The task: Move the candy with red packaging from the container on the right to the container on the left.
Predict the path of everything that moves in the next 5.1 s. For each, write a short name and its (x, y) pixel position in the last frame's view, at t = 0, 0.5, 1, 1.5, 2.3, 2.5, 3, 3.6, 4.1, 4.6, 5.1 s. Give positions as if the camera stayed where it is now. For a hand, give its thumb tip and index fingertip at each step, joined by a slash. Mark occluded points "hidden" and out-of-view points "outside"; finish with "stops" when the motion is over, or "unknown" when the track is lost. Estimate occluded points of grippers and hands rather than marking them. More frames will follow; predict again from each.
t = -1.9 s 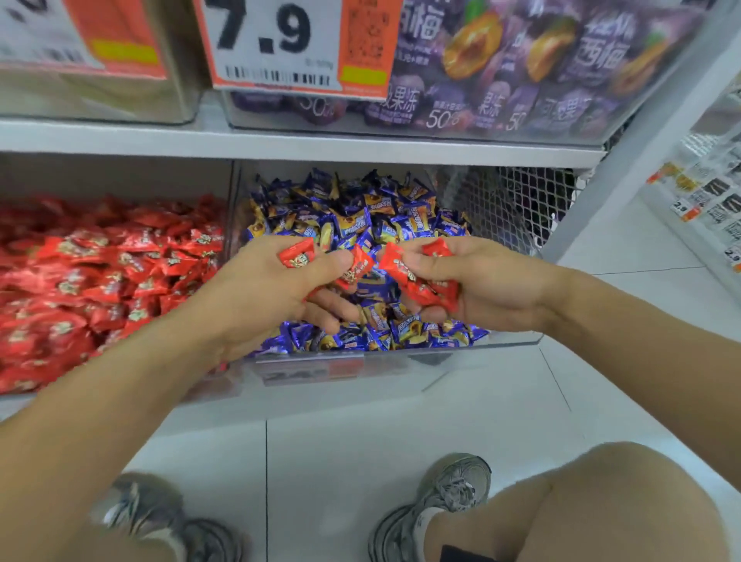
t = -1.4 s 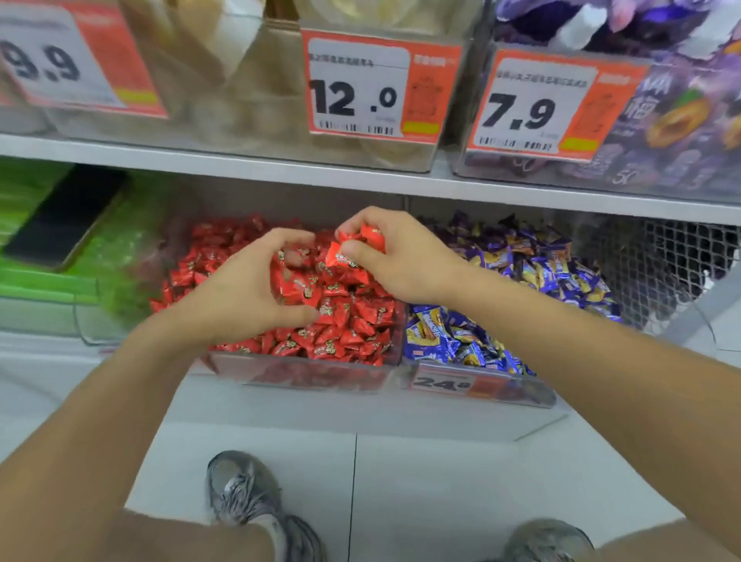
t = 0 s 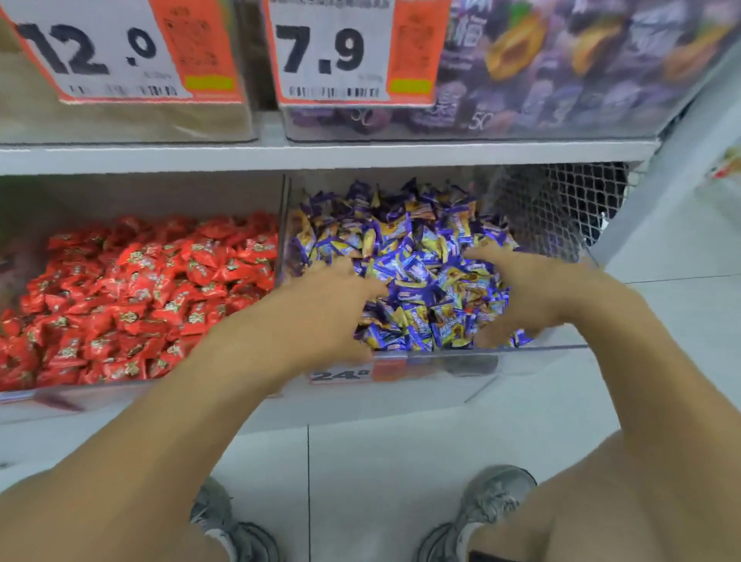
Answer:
handful of blue-wrapped candies: (423, 311) (422, 302) (448, 237) (459, 243) hidden hidden hidden hidden hidden hidden hidden
bunch of red-wrapped candies: hidden hidden (464, 307) (464, 307) (475, 279) (488, 266) (506, 251) (432, 281) (429, 289) (426, 296) (423, 303)
bunch of red-wrapped candies: hidden hidden hidden hidden hidden hidden (388, 330) (395, 317) (401, 304) (395, 305) (390, 302)
left hand: (376, 349)/(393, 284) (403, 355)/(432, 265) (431, 262)/(443, 205) (420, 269)/(448, 197) (417, 331)/(419, 292) (407, 326)/(409, 293) (400, 350)/(412, 299) (385, 340)/(395, 324) (408, 329)/(394, 303) (413, 321)/(394, 314) (389, 308)/(400, 303)
right hand: (476, 351)/(459, 256) (431, 357)/(446, 277) (447, 271)/(460, 224) (487, 261)/(487, 211) (466, 287)/(473, 277) (477, 268)/(488, 284) (490, 258)/(500, 261) (405, 345)/(396, 310) (470, 318)/(459, 300) (416, 354)/(394, 335) (415, 361)/(398, 334)

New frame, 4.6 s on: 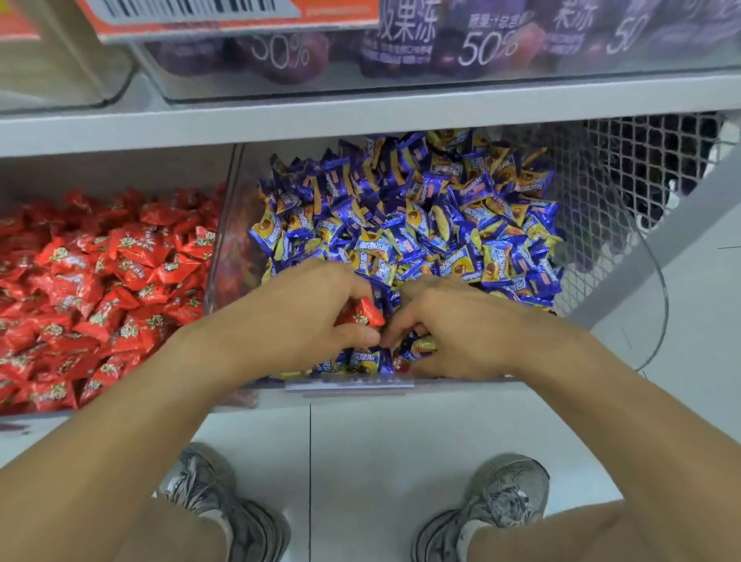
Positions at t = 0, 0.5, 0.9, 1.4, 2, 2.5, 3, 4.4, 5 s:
bunch of red-wrapped candies: (410, 294) (408, 301) (415, 334) (436, 338) (460, 342) (461, 337) (454, 324) (353, 270) hidden
bunch of red-wrapped candies: (364, 313) (358, 308) (375, 290) (421, 318) (398, 335) (384, 340) hidden (340, 259) (377, 290)
left hand: (387, 333)/(364, 323) (358, 315)/(373, 307) (405, 304)/(380, 306) (451, 370)/(440, 331) (420, 361)/(434, 356) (405, 361)/(406, 346) (424, 351)/(430, 348) (370, 265)/(379, 235) (415, 268)/(388, 318)
right hand: (393, 370)/(368, 344) (394, 377)/(377, 340) (405, 341)/(418, 336) (478, 269)/(453, 278) (443, 380)/(405, 371) (433, 367)/(416, 364) (433, 332)/(421, 326) (352, 311)/(353, 202) (425, 360)/(400, 290)

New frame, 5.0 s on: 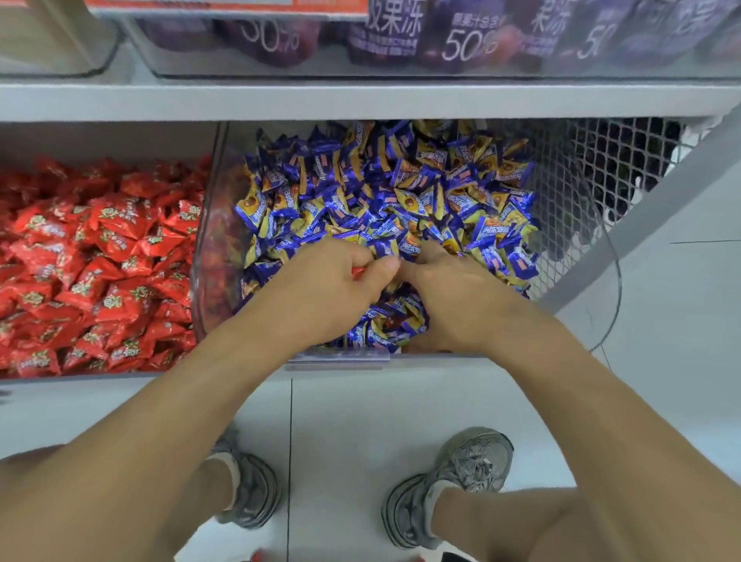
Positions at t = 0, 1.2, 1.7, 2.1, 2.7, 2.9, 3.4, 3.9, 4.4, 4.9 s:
bunch of red-wrapped candies: (359, 272) (385, 303) (343, 282) (318, 285) (310, 258) (331, 256) (340, 264) (324, 251) (350, 257) (334, 236)
handful of blue-wrapped candies: hidden hidden (392, 312) (381, 313) (380, 250) (368, 283) hidden hidden hidden hidden
bunch of red-wrapped candies: hidden hidden hidden hidden (357, 226) (403, 212) (442, 226) (403, 267) (478, 244) (480, 243)
left hand: (396, 252)/(369, 299) (383, 316)/(387, 305) (362, 310)/(354, 292) (349, 321)/(343, 286) (361, 305)/(342, 241) (360, 323)/(343, 259) (360, 293)/(350, 242) (335, 267)/(344, 250) (376, 263)/(369, 250) (348, 216)/(339, 228)
right hand: (402, 339)/(381, 273) (432, 316)/(431, 283) (373, 351)/(406, 285) (381, 349)/(382, 314) (358, 302)/(350, 222) (384, 290)/(380, 212) (419, 242)/(420, 207) (359, 278)/(376, 267) (432, 254)/(441, 262) (375, 287)/(387, 280)

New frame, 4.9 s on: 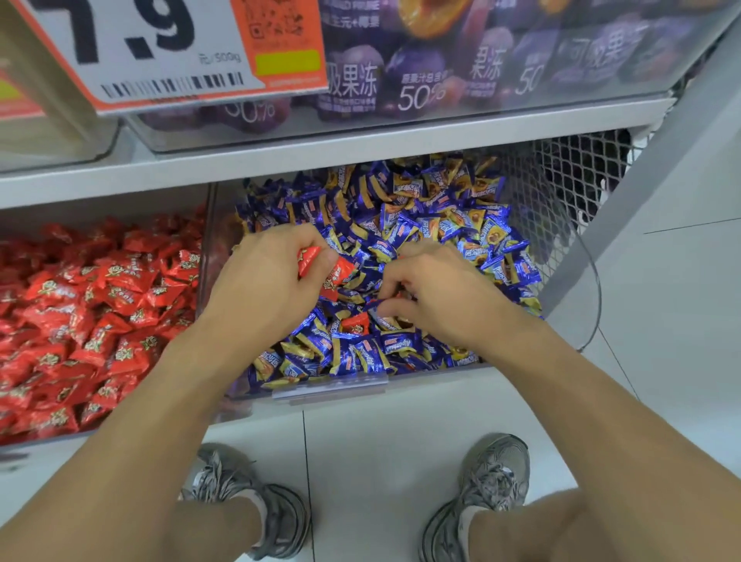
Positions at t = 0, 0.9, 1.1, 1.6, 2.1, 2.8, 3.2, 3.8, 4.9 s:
bunch of red-wrapped candies: (325, 267) (350, 287) (346, 296) (333, 281) (38, 274) hidden hidden hidden hidden
bunch of red-wrapped candies: (464, 257) (468, 254) (467, 269) (466, 265) (142, 302) hidden hidden hidden hidden
left hand: (336, 246)/(329, 258) (361, 277)/(355, 296) (387, 321)/(353, 305) (359, 283)/(348, 293) (97, 259)/(90, 276) outside (318, 306)/(320, 291) (357, 318)/(366, 302) (401, 342)/(390, 321)
right hand: (370, 309)/(380, 301) (452, 251)/(459, 270) (441, 268)/(431, 271) (446, 264)/(463, 279) (127, 310)/(172, 311) (146, 330)/(114, 309) (403, 320)/(413, 270) (389, 363)/(369, 293) (418, 356)/(416, 290)

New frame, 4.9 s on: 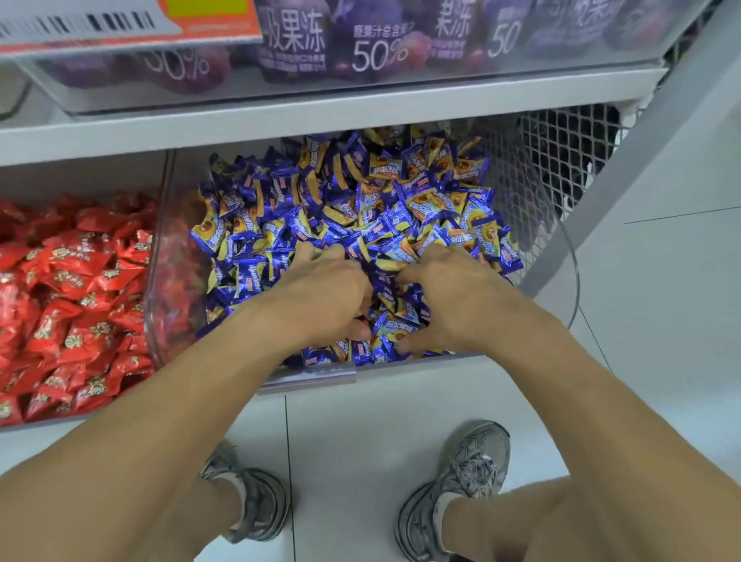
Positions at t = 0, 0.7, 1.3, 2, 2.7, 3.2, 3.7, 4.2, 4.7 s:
bunch of red-wrapped candies: hidden (327, 284) (274, 278) (317, 280) (389, 290) (386, 312) (300, 276) (296, 267) hidden
bunch of red-wrapped candies: hidden hidden hidden (438, 312) (438, 312) (453, 296) (443, 242) hidden hidden
left hand: (378, 331)/(367, 309) (332, 264)/(316, 274) (283, 255)/(263, 264) (328, 255)/(307, 260) (407, 289)/(401, 277) (392, 308)/(379, 299) (330, 285)/(304, 285) (319, 277)/(328, 284) (346, 308)/(332, 296)
right hand: (394, 346)/(396, 276) (365, 361)/(363, 281) (311, 349)/(334, 242) (424, 253)/(417, 255) (436, 278)/(440, 271) (450, 312)/(446, 295) (422, 230)/(426, 254) (377, 289)/(387, 249) (405, 280)/(418, 266)

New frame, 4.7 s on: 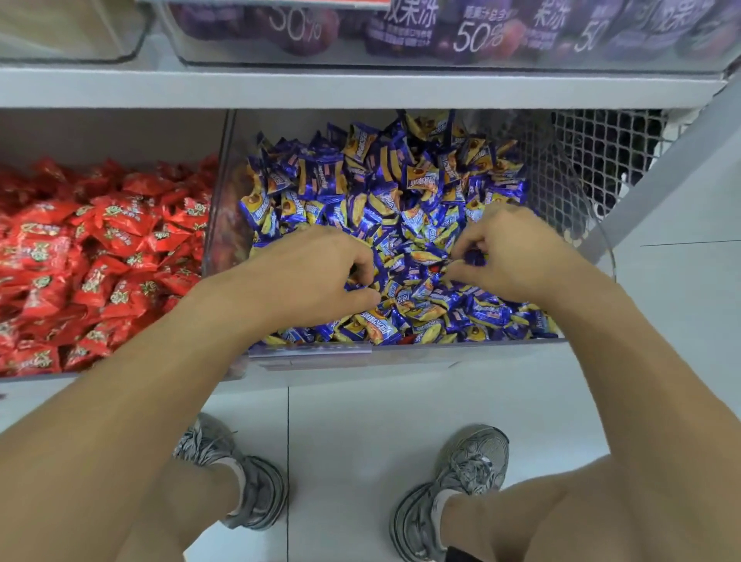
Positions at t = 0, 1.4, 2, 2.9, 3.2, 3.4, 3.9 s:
bunch of red-wrapped candies: hidden (360, 239) (325, 277) (345, 280) (344, 255) (355, 241) (69, 206)
bunch of red-wrapped candies: hidden (467, 243) (438, 269) (400, 303) (405, 239) (393, 234) (158, 180)
left hand: (387, 289)/(372, 278) (394, 238)/(388, 244) (357, 287)/(358, 296) (367, 283)/(357, 293) (386, 220)/(369, 262) (399, 240)/(389, 248) (149, 220)/(126, 182)
right hand: (439, 271)/(451, 259) (409, 283)/(424, 243) (369, 320)/(354, 294) (386, 318)/(390, 304) (383, 261)/(390, 248) (380, 275)/(355, 219) (195, 217)/(160, 170)

